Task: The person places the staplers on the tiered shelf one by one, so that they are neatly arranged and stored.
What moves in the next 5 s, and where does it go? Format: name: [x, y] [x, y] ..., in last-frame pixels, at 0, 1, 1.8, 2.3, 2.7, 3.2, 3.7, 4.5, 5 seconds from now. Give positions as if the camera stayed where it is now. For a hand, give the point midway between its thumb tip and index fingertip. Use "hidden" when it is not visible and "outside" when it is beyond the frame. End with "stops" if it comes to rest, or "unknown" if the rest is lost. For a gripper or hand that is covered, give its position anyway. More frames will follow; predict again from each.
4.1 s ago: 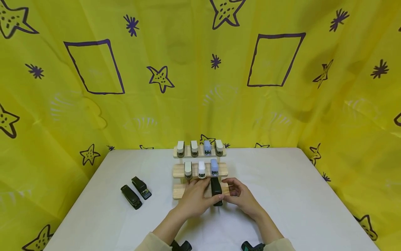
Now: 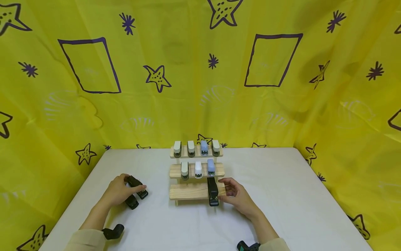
black stapler: [137, 187] [144, 185] [154, 189] [161, 193] [168, 198] [176, 201] [184, 203] [193, 202] [196, 199]
left hand: [138, 182] [147, 180] [157, 182] [165, 187] [173, 192] [181, 196] [189, 199] [199, 197] [200, 192]

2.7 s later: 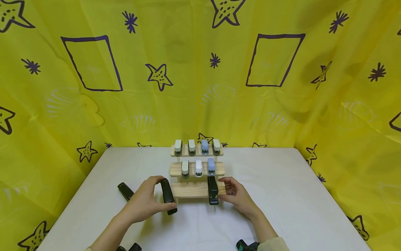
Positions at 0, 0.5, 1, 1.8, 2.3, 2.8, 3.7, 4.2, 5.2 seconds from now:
black stapler: [169, 197] [176, 200] [184, 201] [193, 201] [196, 198] [197, 196] [197, 192] stops
left hand: [173, 190] [181, 195] [189, 197] [199, 196] [201, 191] [201, 189] stops

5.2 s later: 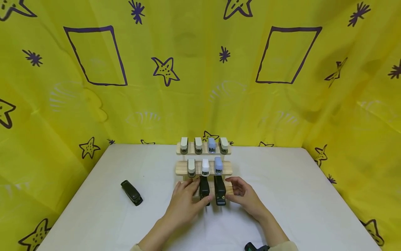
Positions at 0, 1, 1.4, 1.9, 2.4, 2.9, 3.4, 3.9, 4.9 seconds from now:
glossy black stapler: [132, 192] [132, 192] [132, 192] [132, 192] [134, 194] [134, 194] [135, 194] [135, 194] [145, 190]
left hand: [208, 187] [196, 192] [177, 192] [156, 191] [134, 191] [132, 192] [133, 191] [133, 194] [143, 188]

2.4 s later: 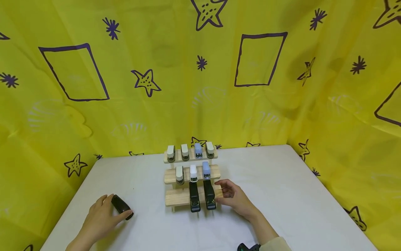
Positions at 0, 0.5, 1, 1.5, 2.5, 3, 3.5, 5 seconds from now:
glossy black stapler: [122, 206] [122, 207] [123, 207] [123, 207] [132, 202] [143, 199] [152, 199] [178, 202]
left hand: [124, 203] [122, 205] [123, 203] [123, 206] [132, 199] [146, 198] [155, 197] [183, 200]

